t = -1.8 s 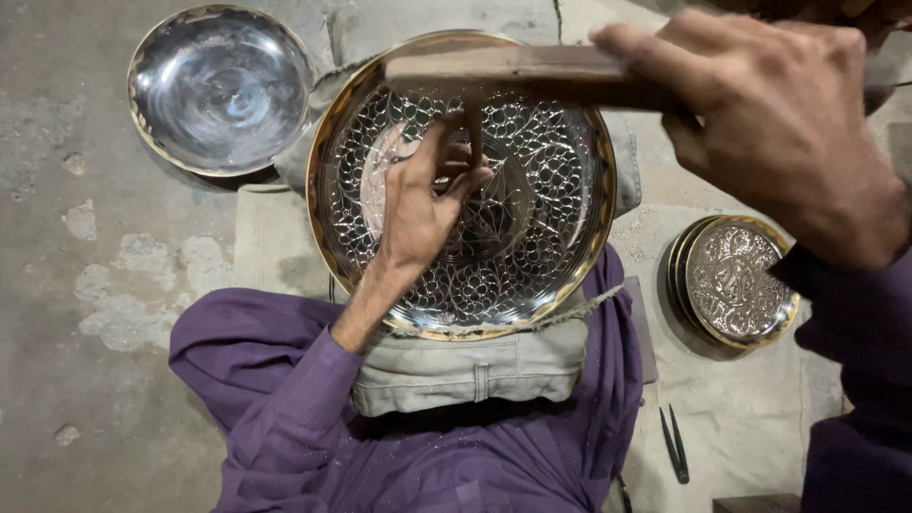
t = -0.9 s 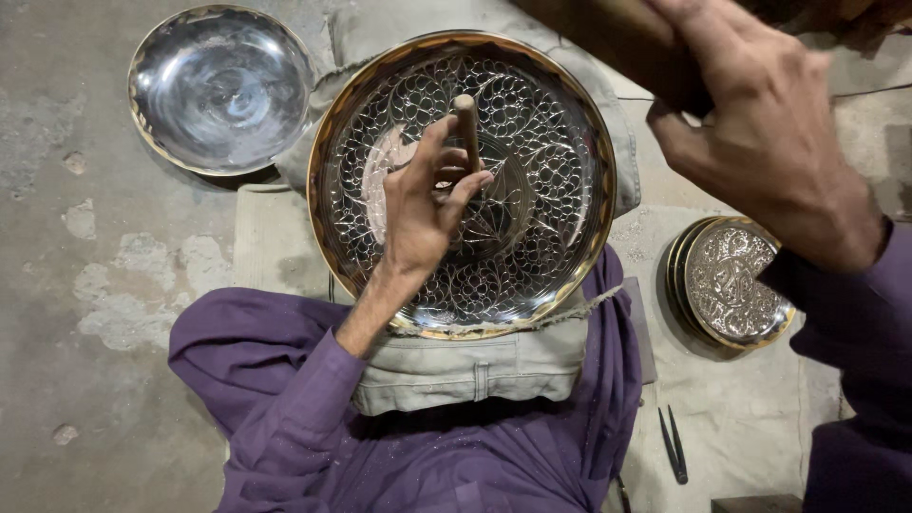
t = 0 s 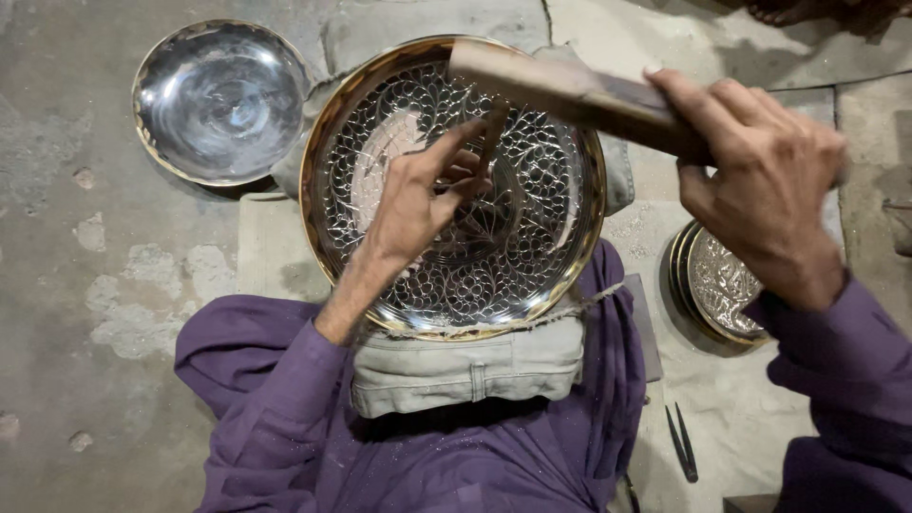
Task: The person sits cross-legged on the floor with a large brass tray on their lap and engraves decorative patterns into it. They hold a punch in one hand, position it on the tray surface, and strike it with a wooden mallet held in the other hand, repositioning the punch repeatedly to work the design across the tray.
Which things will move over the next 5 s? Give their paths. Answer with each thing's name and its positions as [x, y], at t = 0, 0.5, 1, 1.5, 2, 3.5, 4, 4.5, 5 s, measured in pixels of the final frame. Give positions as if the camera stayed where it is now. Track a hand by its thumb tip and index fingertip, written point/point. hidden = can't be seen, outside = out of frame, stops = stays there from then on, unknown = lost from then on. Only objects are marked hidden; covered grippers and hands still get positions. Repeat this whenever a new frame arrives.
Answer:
wooden mallet stick: [634, 111] [688, 130] [659, 87] [620, 84] [621, 97] [671, 109] [692, 117] [669, 252] [646, 151]
engraving punch: [490, 143] [519, 160] [474, 144] [464, 146] [479, 144] [503, 157] [520, 171] [538, 214] [496, 157]
left hand: [477, 175]/[488, 122] [495, 184]/[529, 145] [483, 173]/[472, 124] [480, 175]/[460, 128] [480, 179]/[478, 126] [487, 182]/[506, 137] [491, 192]/[530, 157] [491, 205]/[541, 201] [485, 189]/[501, 141]
right hand: [694, 146]/[666, 77] [690, 200]/[698, 135] [693, 141]/[693, 60] [657, 96]/[603, 39] [673, 121]/[635, 67] [677, 170]/[675, 104] [663, 197]/[674, 145] [645, 254]/[655, 244] [662, 206]/[691, 149]

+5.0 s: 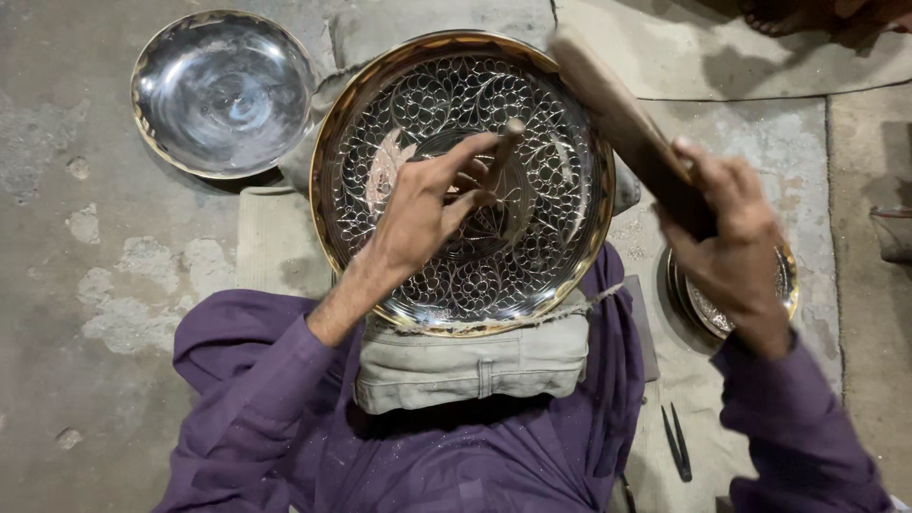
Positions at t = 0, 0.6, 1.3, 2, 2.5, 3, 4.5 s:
wooden mallet stick: [648, 154] [656, 117] [673, 192] [679, 224] [726, 185] [714, 221] [612, 28]
engraving punch: [500, 157] [504, 163] [533, 180] [540, 212] [536, 195] [537, 216] [448, 110]
left hand: [488, 188]/[506, 140] [487, 185]/[503, 144] [493, 205]/[539, 166] [494, 196]/[554, 187] [497, 201]/[545, 176] [496, 201]/[548, 196] [459, 161]/[441, 75]
right hand: [663, 208]/[693, 153] [678, 155]/[669, 97] [658, 219]/[674, 185] [638, 255]/[655, 233] [642, 245]/[651, 224] [631, 253]/[645, 243] [569, 94]/[599, 46]

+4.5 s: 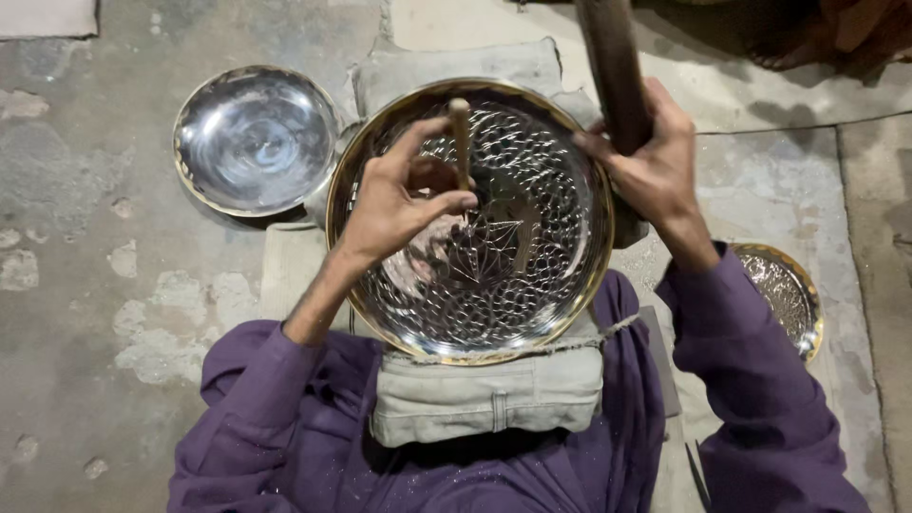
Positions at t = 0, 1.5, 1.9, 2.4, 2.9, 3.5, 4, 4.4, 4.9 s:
wooden mallet stick: [616, 71] [624, 253] [619, 247] [634, 226] [656, 191] [613, 200] [628, 197] [625, 168] [629, 140]
engraving punch: [462, 150] [533, 218] [533, 215] [531, 194] [517, 177] [518, 185] [524, 189] [504, 171] [479, 159]
left hand: [473, 196]/[455, 119] [498, 209]/[538, 205] [506, 204]/[538, 202] [489, 188]/[532, 180] [484, 191]/[518, 160] [485, 196]/[524, 168] [476, 203]/[522, 176] [469, 204]/[498, 154] [465, 190]/[473, 144]
right hand: [577, 132]/[604, 88] [638, 287]/[663, 255] [641, 286]/[655, 250] [655, 274]/[675, 232] [659, 251]/[685, 189] [651, 255]/[672, 189] [659, 250]/[671, 199] [660, 219]/[673, 157] [676, 171]/[662, 106]

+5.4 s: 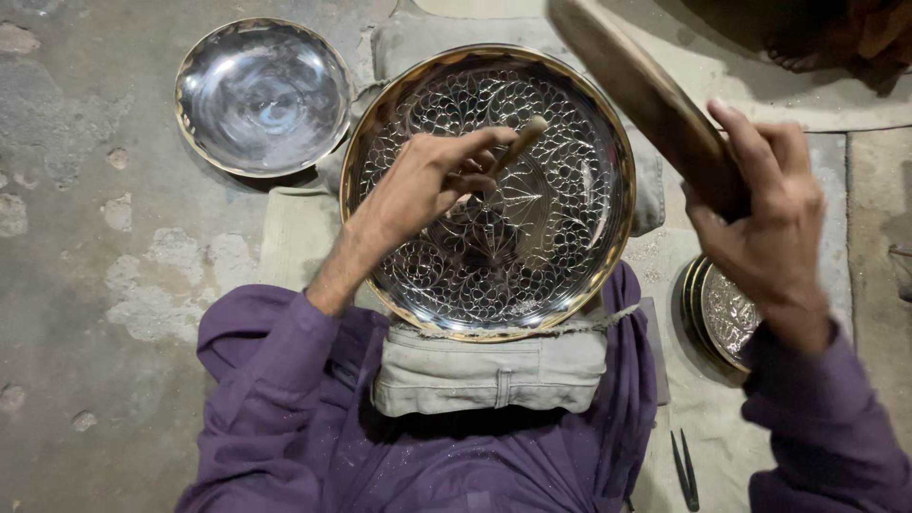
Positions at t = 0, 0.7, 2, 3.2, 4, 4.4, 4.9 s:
wooden mallet stick: [667, 121] [647, 131] [666, 114] [604, 65] [633, 80] [623, 206] [736, 243]
engraving punch: [513, 151] [515, 152] [501, 143] [452, 152] [392, 213] [413, 107] [507, 137]
left hand: [483, 175]/[518, 139] [486, 179]/[515, 138] [469, 170]/[503, 133] [476, 180]/[449, 140] [419, 214]/[391, 206] [429, 116]/[411, 77] [496, 163]/[511, 112]
right hand: [688, 184]/[724, 109] [671, 185]/[682, 123] [669, 147]/[668, 67] [628, 94]/[573, 21] [625, 159]/[649, 128] [605, 276]/[628, 242] [589, 319]/[602, 302]

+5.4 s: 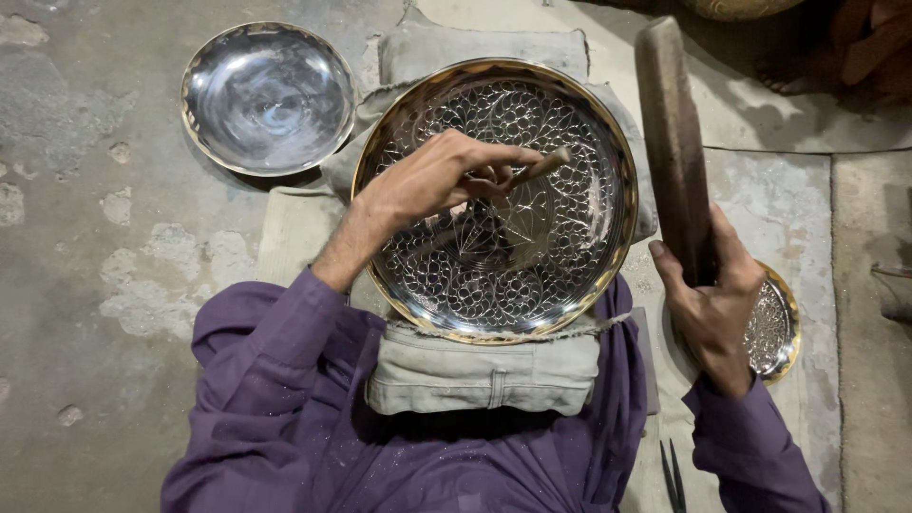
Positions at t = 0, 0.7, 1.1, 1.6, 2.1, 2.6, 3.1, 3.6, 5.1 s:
wooden mallet stick: [677, 164] [663, 180] [633, 154] [642, 123] [637, 118] [642, 105] [633, 87] [569, 68] [706, 270]
engraving punch: [530, 172] [525, 172] [514, 157] [488, 146] [489, 151] [499, 154] [485, 148] [451, 160] [491, 152]
left hand: [497, 190]/[542, 161] [494, 192]/[534, 154] [488, 184]/[511, 136] [479, 178]/[484, 127] [479, 181]/[486, 130] [470, 184]/[498, 131] [474, 177]/[479, 134] [475, 187]/[439, 140] [490, 184]/[495, 135]
right hand: [658, 243]/[699, 198] [666, 227]/[695, 169] [678, 198]/[679, 140] [673, 152]/[654, 81] [675, 145]/[645, 78] [679, 142]/[662, 76] [653, 116]/[625, 50] [620, 113]/[575, 36] [563, 333]/[583, 317]

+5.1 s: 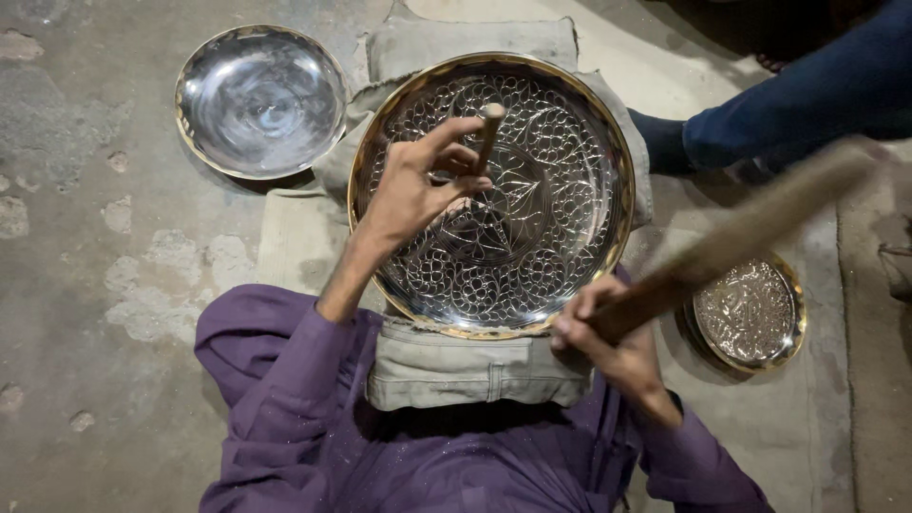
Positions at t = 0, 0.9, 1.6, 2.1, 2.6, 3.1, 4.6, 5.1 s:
wooden mallet stick: [705, 256] [622, 158] [667, 123] [613, 104] [634, 112] [618, 100] [639, 91] [756, 253]
engraving punch: [484, 145] [519, 163] [488, 144] [465, 145] [488, 154] [476, 152] [407, 193] [475, 148]
left hand: [485, 178]/[488, 129] [489, 183]/[525, 145] [476, 174]/[485, 134] [478, 177]/[466, 138] [469, 183]/[480, 132] [474, 180]/[473, 138] [430, 197]/[408, 180] [475, 178]/[475, 124]
right hand: [564, 324]/[583, 309] [659, 216]/[664, 151] [660, 152]/[642, 92] [647, 118]/[605, 57] [663, 126]/[627, 72] [618, 120]/[598, 66] [639, 183]/[653, 154] [628, 300]/[652, 279]

